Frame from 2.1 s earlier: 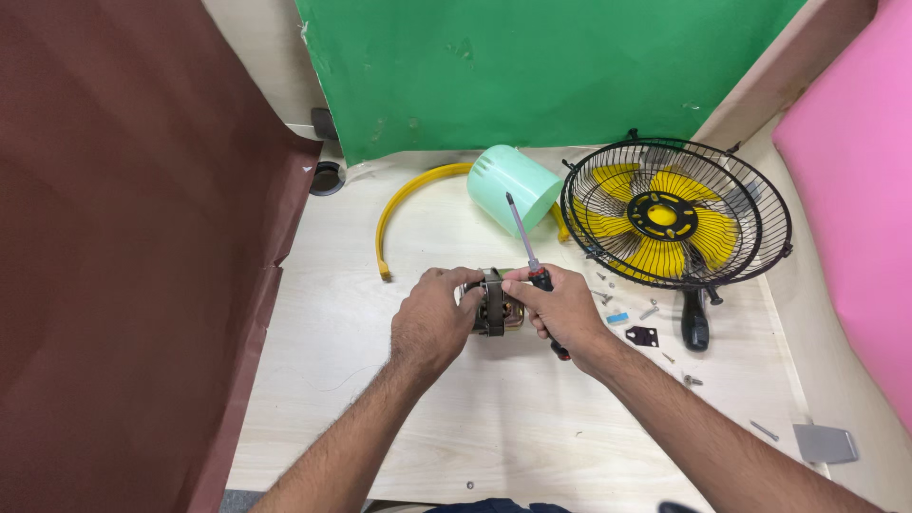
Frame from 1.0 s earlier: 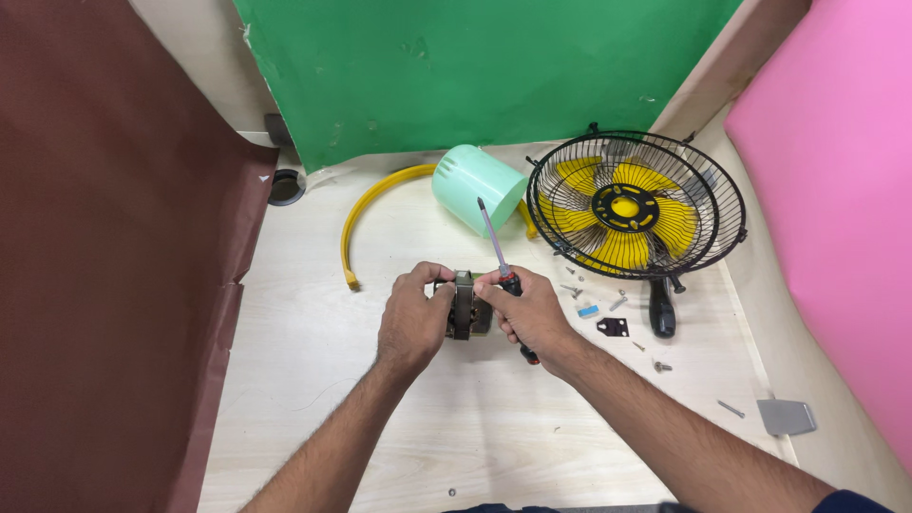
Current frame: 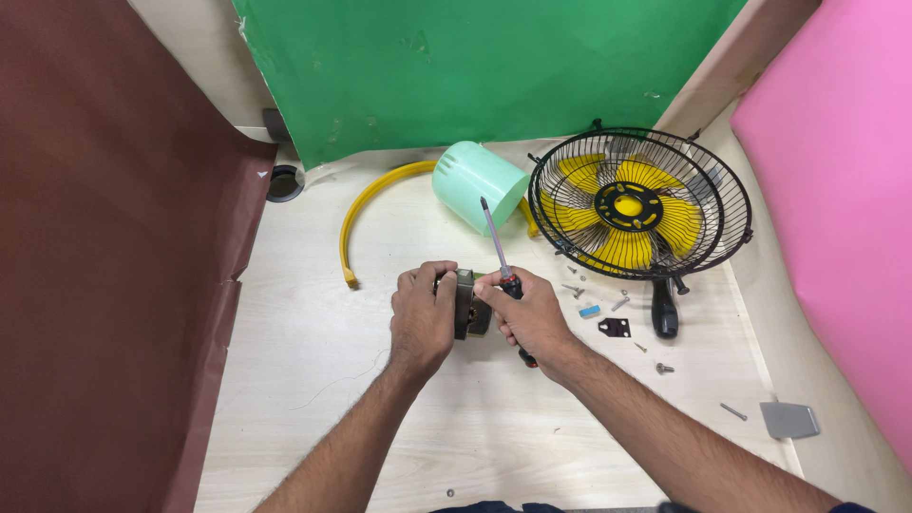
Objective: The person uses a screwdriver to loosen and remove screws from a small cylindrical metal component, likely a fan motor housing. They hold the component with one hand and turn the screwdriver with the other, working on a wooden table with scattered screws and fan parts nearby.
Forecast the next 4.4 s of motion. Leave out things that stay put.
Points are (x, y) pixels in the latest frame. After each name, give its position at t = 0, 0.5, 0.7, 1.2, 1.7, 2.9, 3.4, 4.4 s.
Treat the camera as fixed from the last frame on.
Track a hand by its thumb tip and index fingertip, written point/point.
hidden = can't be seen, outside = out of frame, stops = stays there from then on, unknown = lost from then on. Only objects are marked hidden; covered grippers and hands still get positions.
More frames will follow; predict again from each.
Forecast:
left hand: (446, 277)/(449, 272) (450, 264)/(446, 274) (449, 263)/(447, 269) (449, 283)/(450, 283) (447, 280)/(448, 280) (446, 282)/(449, 282) (444, 280)/(446, 282) (403, 293)/(405, 288)

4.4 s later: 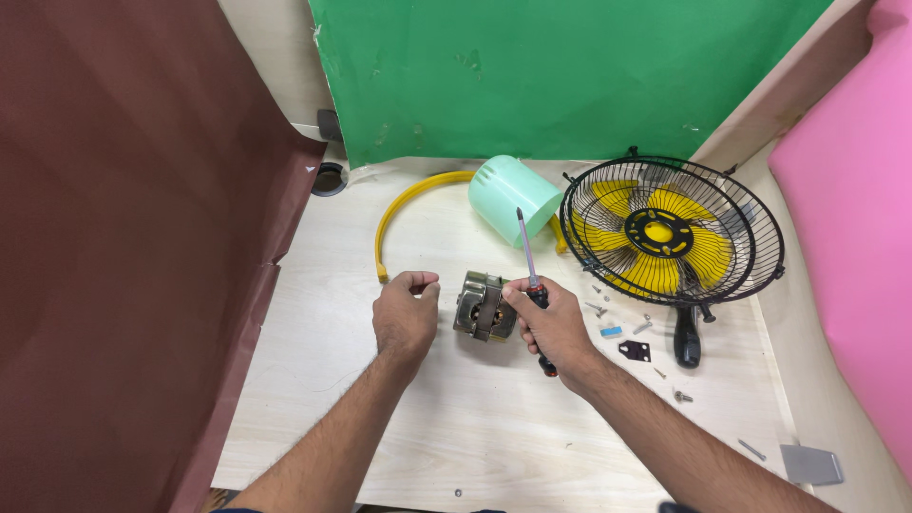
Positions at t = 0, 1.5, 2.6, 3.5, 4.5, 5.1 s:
red and black screwdriver: (536, 292) (548, 297) (575, 322) (563, 320) (561, 338) (562, 334)
left hand: (430, 291)/(432, 287) (508, 329)/(483, 282) (506, 334)/(476, 286) (499, 344)/(480, 283) stops
right hand: (505, 292)/(509, 297) (517, 301)/(521, 307) (550, 330)/(552, 329) (539, 329)/(539, 326) (537, 339)/(535, 348) (532, 349)/(535, 341)

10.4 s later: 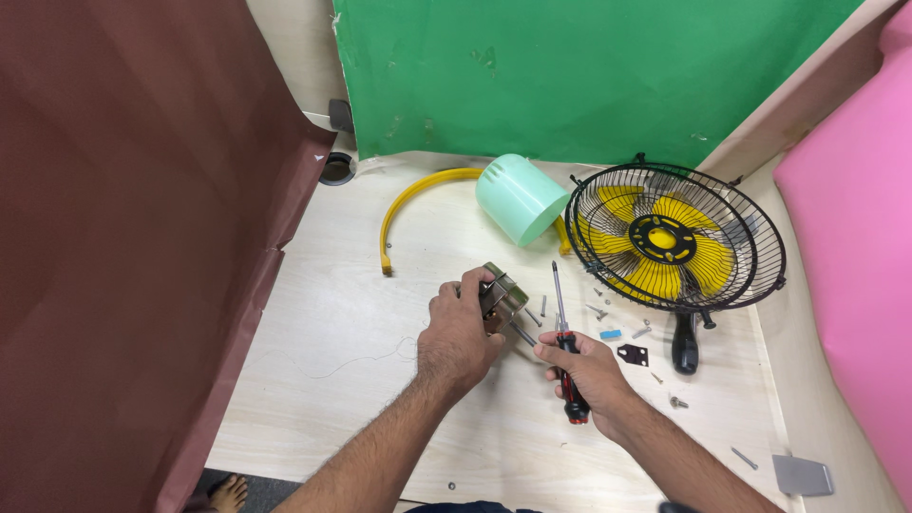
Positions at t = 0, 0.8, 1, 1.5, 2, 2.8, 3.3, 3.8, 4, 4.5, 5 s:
metal fan motor: (497, 294) (497, 293) (500, 293) (483, 298) (478, 303) (472, 302) (463, 304) (465, 301) stops
red and black screwdriver: (566, 339) (567, 340) (583, 341) (583, 374) (547, 375) (525, 355) (527, 339) (530, 336) (533, 335) (533, 334) (543, 330)
left hand: (498, 345)/(483, 277) (502, 343)/(482, 273) (499, 344)/(484, 278) (499, 319)/(467, 261) (487, 344)/(446, 286) (483, 311)/(466, 266) (479, 315)/(458, 271) (477, 316)/(467, 270) (480, 316)/(469, 268) stops
right hand: (537, 351)/(540, 345) (541, 346)/(541, 351) (561, 344)/(558, 348) (564, 387)/(560, 379) (542, 399)/(536, 384) (523, 354)/(513, 363) (533, 324)/(505, 351) (536, 323)/(511, 353) (538, 321)/(514, 350) (530, 329)/(532, 364) (532, 344)/(540, 341)

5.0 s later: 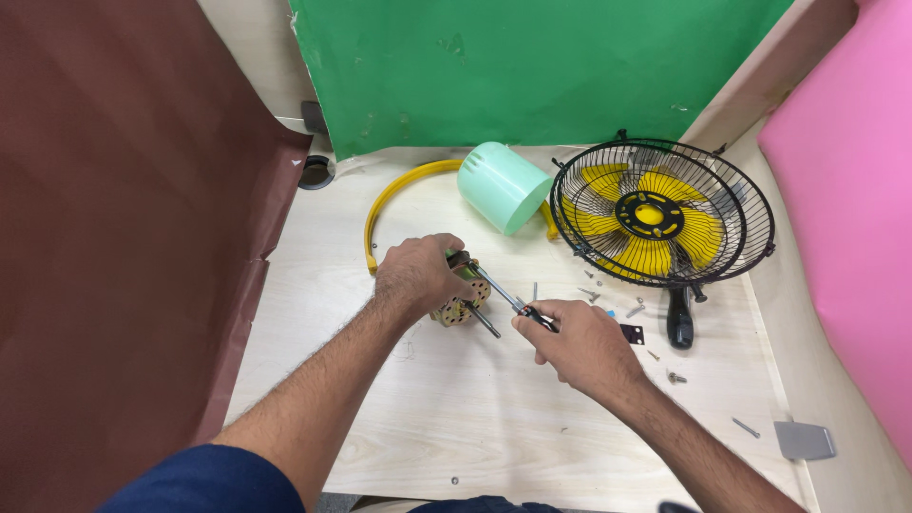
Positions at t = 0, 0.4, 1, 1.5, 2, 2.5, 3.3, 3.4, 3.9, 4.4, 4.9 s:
right hand: (520, 326)/(529, 324) (520, 320)/(529, 346) (527, 318)/(523, 347) (521, 318)/(518, 346) (516, 326)/(529, 338) (515, 320)/(522, 340) (513, 323)/(521, 338) (516, 318)/(518, 342) (515, 323)/(522, 341) (524, 314)/(518, 345) (520, 315)/(512, 345)

